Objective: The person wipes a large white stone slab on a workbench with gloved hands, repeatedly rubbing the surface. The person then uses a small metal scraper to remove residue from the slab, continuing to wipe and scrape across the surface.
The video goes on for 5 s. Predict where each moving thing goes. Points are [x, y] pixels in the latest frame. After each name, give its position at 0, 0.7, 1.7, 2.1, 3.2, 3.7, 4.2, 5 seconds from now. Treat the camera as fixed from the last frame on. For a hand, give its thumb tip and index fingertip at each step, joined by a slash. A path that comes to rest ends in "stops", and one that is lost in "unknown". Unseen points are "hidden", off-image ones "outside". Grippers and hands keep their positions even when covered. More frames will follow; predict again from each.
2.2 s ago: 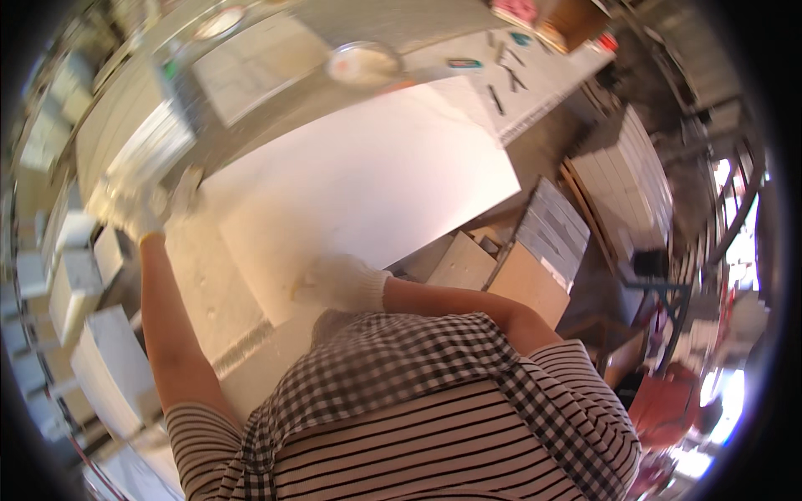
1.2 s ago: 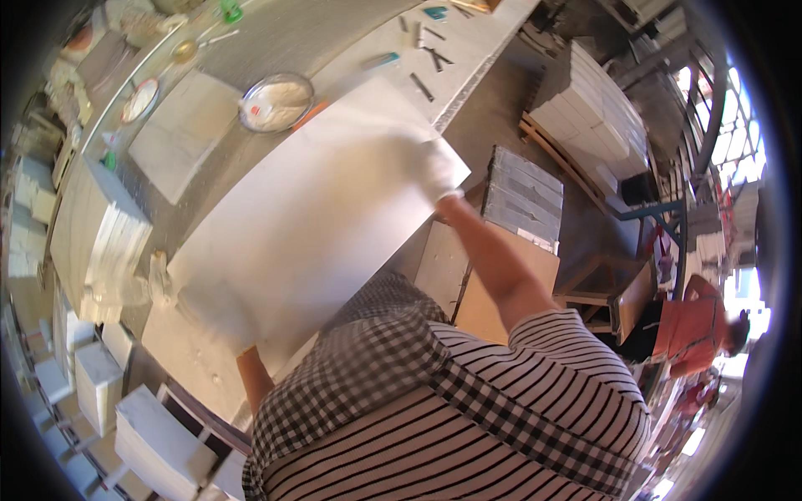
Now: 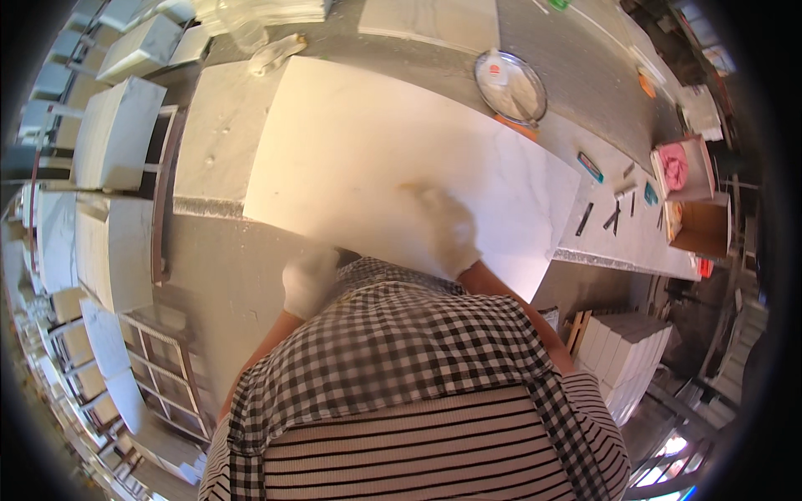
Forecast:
small stained white rag: [416, 190] [344, 218] [601, 151] [617, 155] stops
long narrow metal scraper blade: hidden hidden [515, 103] [521, 108] [362, 175] [356, 176] [347, 185] [434, 105]
left hand: [338, 258]/[334, 259] [332, 237]/[340, 245] [374, 231]/[349, 187] [386, 178]/[349, 130] [277, 254]/[249, 250] [283, 247]/[256, 241] [291, 246]/[266, 239] [294, 218]/[258, 201]
right hand: [419, 210]/[411, 194] [357, 224]/[343, 217] [597, 150]/[599, 139] [527, 115]/[530, 105] [386, 184]/[366, 171] [373, 194]/[357, 174] [370, 208]/[355, 185] [452, 124]/[450, 111]

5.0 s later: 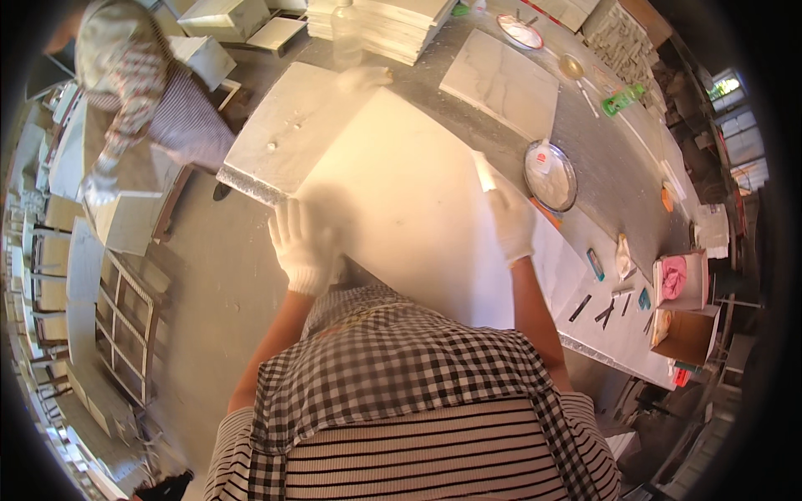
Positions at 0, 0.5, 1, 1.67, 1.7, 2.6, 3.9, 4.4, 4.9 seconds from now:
small stained white rag: [624, 258] [624, 258] [624, 258] [624, 258] [624, 258] [590, 227] [623, 257] stops
long narrow metal scraper blade: [484, 173] [565, 190] stops
small yellow-edged scraper: hidden hidden hidden hidden hidden hidden [550, 357] [487, 319] [473, 258]
left hand: [328, 229]/[302, 201] [377, 210]/[350, 174] [422, 279]/[431, 234] [378, 209]/[367, 174] [378, 209]/[368, 175] [377, 210]/[366, 178] [390, 214]/[388, 188] [369, 216]/[368, 192] [369, 219]/[372, 197]
right hand: [493, 194]/[494, 182] [572, 192]/[572, 192] [573, 195]/[574, 191] [597, 277]/[603, 272] [598, 272]/[604, 268] [601, 228]/[601, 229] [542, 354]/[548, 352] [475, 336]/[489, 323] [466, 286]/[490, 264]

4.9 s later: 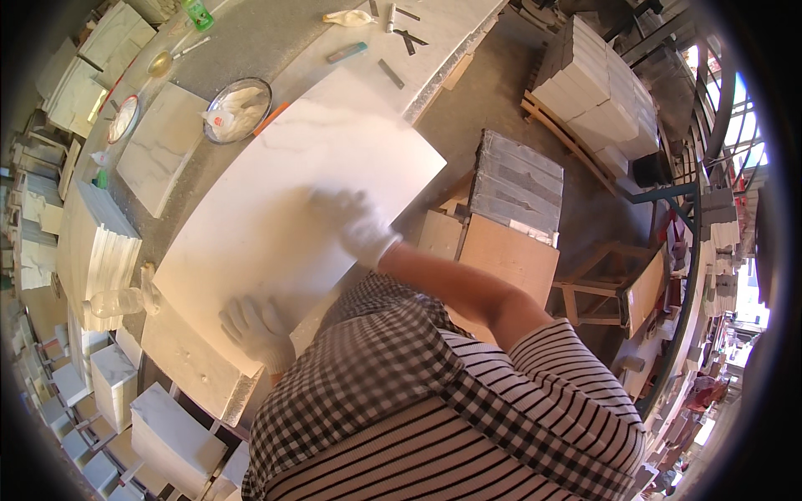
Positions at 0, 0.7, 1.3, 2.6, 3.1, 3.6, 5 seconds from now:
small yellow-edged scraper: [316, 199] [423, 132] [384, 167] [262, 228] [323, 230] [269, 274] [245, 342]
left hand: [266, 304]/[245, 300] [257, 318]/[240, 312] [261, 316]/[240, 309] [274, 369]/[280, 376] [289, 354]/[302, 354] [286, 345]/[302, 346] [326, 365]/[318, 360]
right hand: [345, 207]/[324, 181] [414, 154]/[410, 142] [391, 201]/[387, 182] [292, 232]/[267, 224] [353, 228]/[320, 221] [293, 266]/[275, 278] [244, 325]/[235, 327]

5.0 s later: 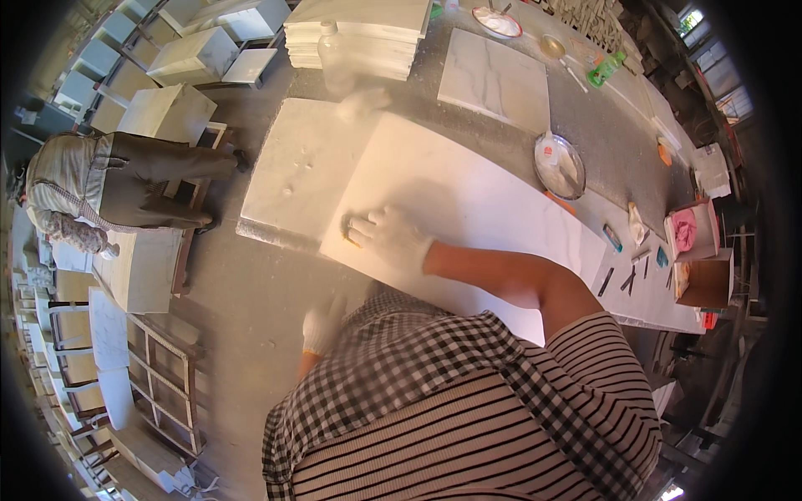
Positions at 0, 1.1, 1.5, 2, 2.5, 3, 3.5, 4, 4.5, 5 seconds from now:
small yellow-edged scraper: [348, 229] [458, 170] [467, 229] [556, 230] [376, 201] [387, 226] [387, 244] [582, 223] [364, 213] [389, 231]
left hand: [343, 309]/[343, 299] [352, 309]/[352, 317] [360, 303]/[356, 305] [374, 284]/[378, 275] [389, 268]/[382, 299] [392, 271]/[383, 289] [394, 271]/[382, 291] [391, 268]/[382, 295] [395, 268]/[390, 293] [401, 265]/[392, 285]
right hand: [367, 224]/[361, 213] [460, 197]/[453, 180] [478, 256]/[466, 240] [557, 245]/[553, 226] [384, 222]/[384, 209] [386, 240]/[388, 224] [403, 252]/[399, 239] [579, 235]/[580, 219] [377, 225]/[369, 209] [393, 246]/[386, 231]

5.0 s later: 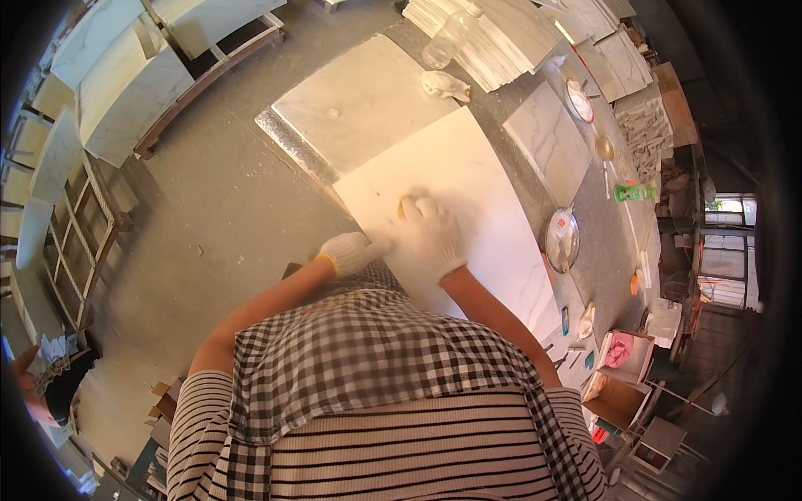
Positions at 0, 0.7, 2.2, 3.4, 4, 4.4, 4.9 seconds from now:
small yellow-edged scraper: [403, 205] [464, 142] [495, 309] [410, 262] [549, 364] [549, 362] hidden
left hand: [392, 242]/[367, 256] [390, 242]/[362, 263] [376, 231]/[348, 254] [386, 232]/[358, 243] [380, 227]/[353, 236] [380, 230]/[354, 235] [387, 233]/[359, 246]
right hand: [399, 221]/[401, 204] [460, 160]/[459, 150] [482, 322]/[495, 311] [399, 287]/[417, 271] [549, 364]/[548, 362] [552, 362]/[548, 365] [557, 341]/[564, 338]

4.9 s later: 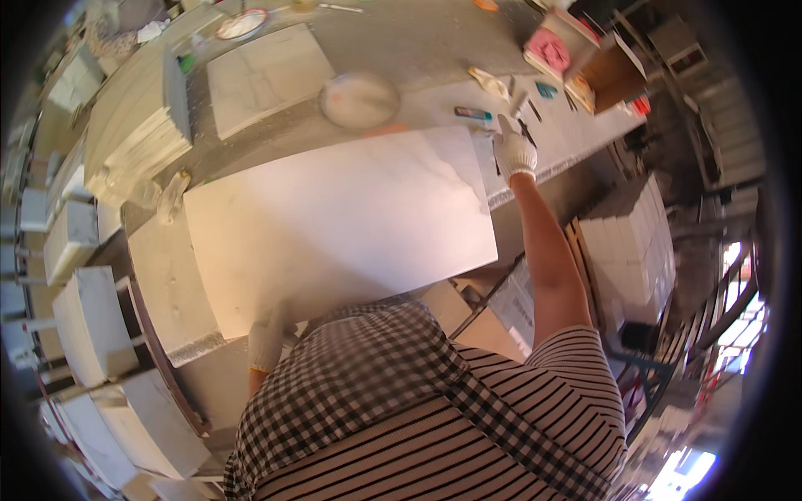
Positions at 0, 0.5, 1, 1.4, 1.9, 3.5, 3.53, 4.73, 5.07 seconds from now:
long narrow metal scraper blade: [375, 101] [374, 102] [386, 99] [380, 107] [373, 111] [225, 268] [223, 266] [356, 117] [347, 115]
left hand: [282, 302]/[291, 325] [278, 314]/[299, 331] [275, 308]/[299, 320] [272, 308]/[292, 324] [271, 309]/[292, 325] [277, 300]/[302, 309] [276, 300]/[301, 308] [270, 310]/[297, 324] [276, 307]/[295, 320]
right hand: [495, 131]/[497, 118] [390, 106]/[394, 95] [401, 96]/[402, 95] [399, 102]/[401, 108] [390, 104]/[397, 112] [241, 256]/[241, 250] [241, 253]/[241, 247] [365, 108]/[369, 112] [367, 103]/[371, 113]

